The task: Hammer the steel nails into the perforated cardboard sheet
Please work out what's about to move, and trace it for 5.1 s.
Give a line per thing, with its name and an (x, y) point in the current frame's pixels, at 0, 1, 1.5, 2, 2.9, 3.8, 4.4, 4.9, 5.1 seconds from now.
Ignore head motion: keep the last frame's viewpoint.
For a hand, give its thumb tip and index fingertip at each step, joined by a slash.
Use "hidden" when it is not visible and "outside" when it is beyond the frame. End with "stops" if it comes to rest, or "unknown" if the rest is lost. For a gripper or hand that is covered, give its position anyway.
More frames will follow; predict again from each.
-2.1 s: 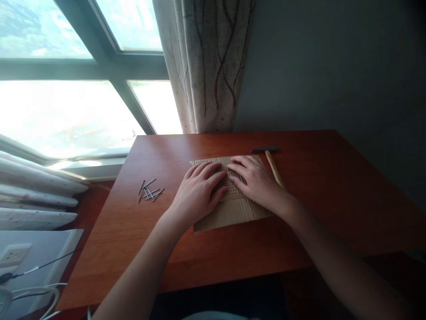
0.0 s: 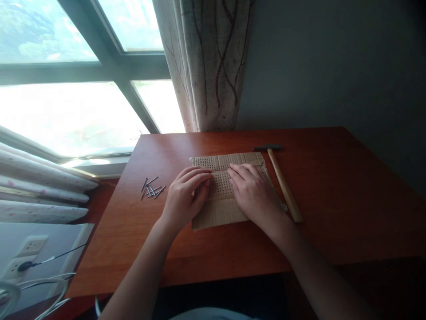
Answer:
perforated cardboard sheet: (233, 187) (231, 178) (230, 178) (230, 178) (230, 187) stops
left hand: (207, 183)/(215, 179) (150, 192)/(149, 188) (150, 188)/(145, 195) (154, 186)/(149, 191) (155, 190)/(154, 191) (150, 186)/(149, 186) (152, 188)/(149, 190) (160, 191)/(156, 188) (159, 193)/(157, 188)
right hand: (231, 180)/(226, 170) (228, 173)/(223, 165) (228, 172)/(222, 163) (227, 172)/(222, 164) (228, 182)/(222, 171) stops

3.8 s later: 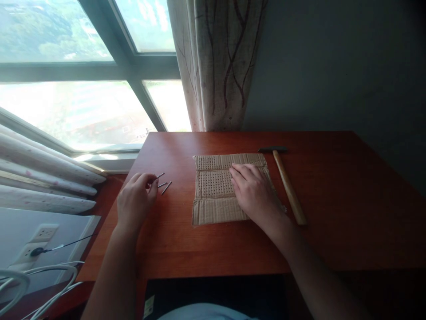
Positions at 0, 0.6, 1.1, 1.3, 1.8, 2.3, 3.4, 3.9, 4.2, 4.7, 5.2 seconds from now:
bunch of steel nails: (160, 184) (160, 183) (160, 185) (160, 185) (159, 184) (161, 184) (164, 185) (164, 186) (169, 188) (166, 187) (164, 188)
left hand: (157, 181)/(156, 181) (158, 183)/(155, 185) (166, 187)/(163, 184) (165, 188)/(164, 184) (161, 187)/(154, 177) (162, 187)/(160, 178) (168, 188)/(168, 180) (168, 189)/(168, 181) (178, 185)/(178, 180) (173, 186)/(173, 183) (171, 187)/(171, 183)

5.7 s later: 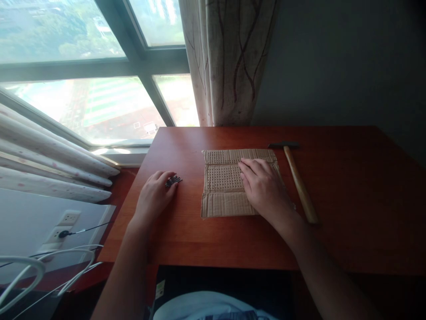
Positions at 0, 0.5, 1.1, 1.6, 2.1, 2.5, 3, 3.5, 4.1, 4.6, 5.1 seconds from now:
bunch of steel nails: (173, 180) (177, 179) (183, 176) stops
left hand: (176, 182)/(176, 176) (179, 180)/(180, 178) (188, 175)/(188, 172) (188, 174)/(189, 170) (185, 173)/(186, 173) (185, 174)/(185, 170) (185, 175)/(185, 172) (188, 176)/(192, 176) (183, 178)/(186, 172) stops

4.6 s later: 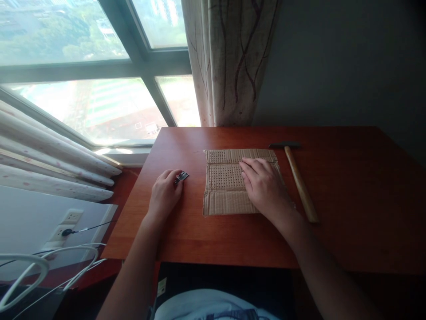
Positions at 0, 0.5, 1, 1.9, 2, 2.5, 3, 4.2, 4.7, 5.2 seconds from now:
wooden-handled hammer: (296, 172) (296, 172) (296, 172) (296, 172) (296, 172) (297, 171) (298, 171) (300, 161) (306, 153) (306, 153)
single steel nail: hidden hidden (183, 180) (191, 177) (193, 180) (199, 186) (198, 186) (200, 186) (195, 188) (192, 183)
left hand: (181, 180)/(183, 173) (184, 179)/(185, 171) (186, 179)/(187, 178) (188, 177)/(187, 182) (190, 179)/(189, 183) (197, 187)/(196, 189) (198, 186)/(198, 188) (197, 188)/(199, 189) (195, 189)/(196, 190) (191, 185)/(191, 185)
right hand: (244, 173)/(238, 162) (244, 173)/(237, 163) (250, 173)/(244, 162) (296, 178)/(290, 168) (296, 178)/(291, 168) (290, 171)/(295, 161) (290, 170)/(293, 164) (308, 201)/(308, 187) (311, 198)/(309, 188) (313, 198)/(310, 189)

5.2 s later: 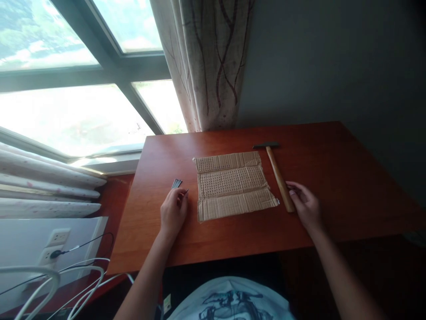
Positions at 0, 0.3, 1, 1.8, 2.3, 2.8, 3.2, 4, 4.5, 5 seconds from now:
perforated cardboard sheet: (233, 182) (233, 182) (233, 189) (233, 191) (234, 185) (231, 184) (229, 185) (230, 198) stops
single steel nail: (186, 192) (184, 190) (178, 192) (189, 181) (196, 177) (188, 178) (225, 183) (225, 196) stops
left hand: (186, 194)/(186, 194) (185, 195)/(186, 192) (181, 194)/(178, 191) (194, 185)/(192, 187) (201, 179)/(199, 181) (186, 176)/(185, 177) (227, 188)/(232, 187) (223, 203)/(227, 203) (225, 204)/(228, 204) (223, 197)/(228, 198)
right hand: (291, 191)/(288, 184) (289, 177)/(288, 169) (231, 161)/(230, 164) (261, 169)/(258, 166) (259, 165)/(255, 163) (266, 159)/(265, 148) (231, 169)/(222, 163) (233, 185)/(225, 176) (234, 190)/(225, 182) (261, 178)/(264, 163)

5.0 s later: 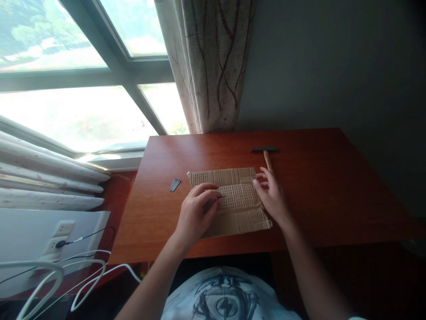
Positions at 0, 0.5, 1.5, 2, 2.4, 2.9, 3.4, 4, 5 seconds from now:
wooden-handled hammer: (271, 170) (271, 170) (271, 170) (271, 170) (271, 170) (271, 170) (271, 170) (271, 170) (266, 185)
single steel nail: (220, 196) (222, 175) (221, 174) (224, 174) (224, 173) (223, 173) (224, 173) (225, 174) (225, 176)
left hand: (218, 199)/(222, 199) (223, 179)/(224, 177) (220, 177)/(223, 175) (223, 176)/(226, 175) (223, 176)/(226, 174) (223, 176)/(225, 175) stops
right hand: (255, 182)/(259, 167) (255, 183)/(253, 176) (257, 182)/(253, 176) (257, 182)/(254, 176) (256, 182)/(253, 176) (256, 183)/(253, 177) (256, 182)/(253, 177) (260, 180)/(256, 176) (267, 195)/(269, 203)

